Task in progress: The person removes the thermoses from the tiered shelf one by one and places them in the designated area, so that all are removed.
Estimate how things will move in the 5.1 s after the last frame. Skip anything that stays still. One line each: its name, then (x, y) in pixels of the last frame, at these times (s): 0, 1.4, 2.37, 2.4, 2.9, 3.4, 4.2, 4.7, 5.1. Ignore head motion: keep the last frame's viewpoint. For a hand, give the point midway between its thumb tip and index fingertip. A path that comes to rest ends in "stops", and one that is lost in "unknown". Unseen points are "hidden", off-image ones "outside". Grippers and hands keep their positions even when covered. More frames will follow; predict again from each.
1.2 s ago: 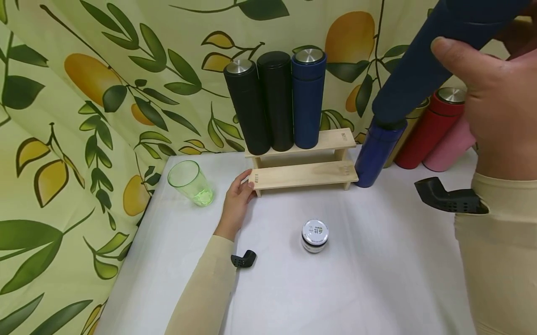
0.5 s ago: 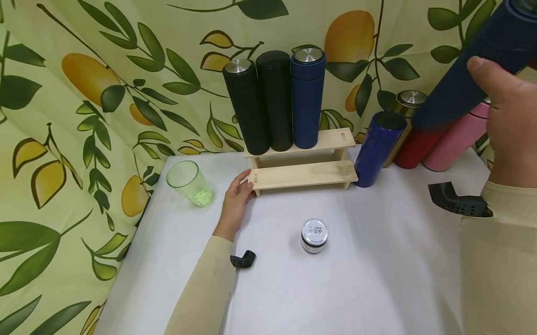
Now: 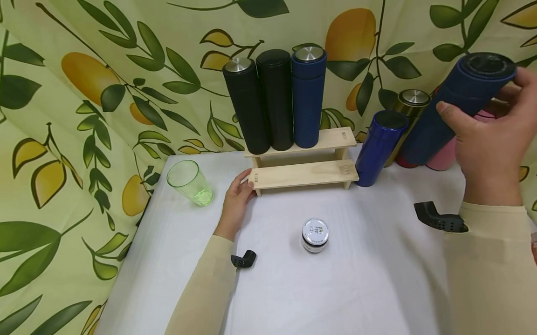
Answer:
navy thermos with black lid top: (453, 107) (412, 151) (413, 144) stops
right hand: (482, 83) (431, 133) (464, 114) (468, 112) (469, 86) (395, 87) (323, 91) (315, 89) (314, 88)

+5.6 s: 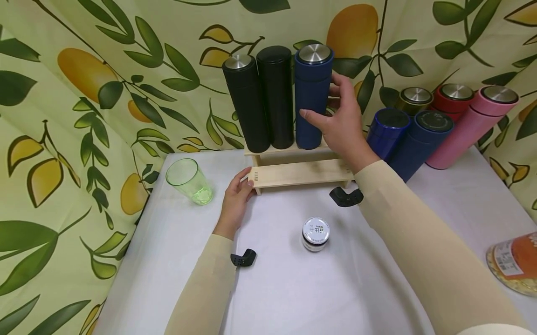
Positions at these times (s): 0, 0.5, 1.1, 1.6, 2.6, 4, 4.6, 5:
navy thermos with steel lid top: (311, 97) (329, 92) (366, 109) (412, 123) (474, 141) (455, 148) stops
right hand: (316, 89) (334, 87) (374, 108) (421, 120) (493, 136) (467, 144) (471, 144) (498, 135)

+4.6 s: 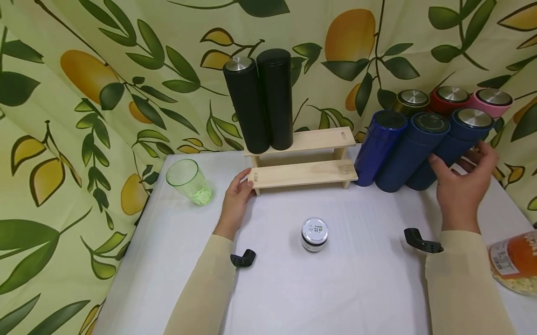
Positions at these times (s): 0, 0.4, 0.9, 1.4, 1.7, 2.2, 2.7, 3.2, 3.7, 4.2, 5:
all-black thermos: (278, 100) (278, 100) (278, 100) (278, 100) (278, 100) (278, 100) (278, 100) (278, 98) (278, 98) (288, 102) (337, 135)
right hand: (466, 145) (493, 136) (495, 123) (420, 121) (376, 115) (327, 105) (301, 89) (285, 86) (281, 87) (291, 93) (341, 133)

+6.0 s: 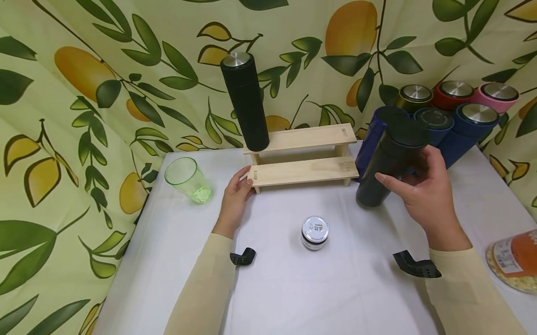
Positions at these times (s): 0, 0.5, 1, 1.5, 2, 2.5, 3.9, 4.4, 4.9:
right hand: (398, 159) (396, 163) (397, 163) (408, 159) (444, 148) (450, 146) (283, 98) (264, 94) (252, 91)

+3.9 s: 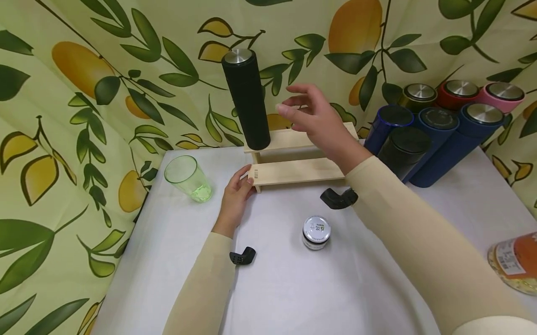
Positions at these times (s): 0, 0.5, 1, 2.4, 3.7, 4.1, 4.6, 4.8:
black thermos with steel lid top: (248, 100) (248, 100) (248, 99) (272, 95) (372, 155) (416, 166) (439, 174) (441, 173)
right hand: (286, 97) (266, 92) (253, 89) (275, 91) (380, 160) (426, 167) (451, 172) (452, 172)

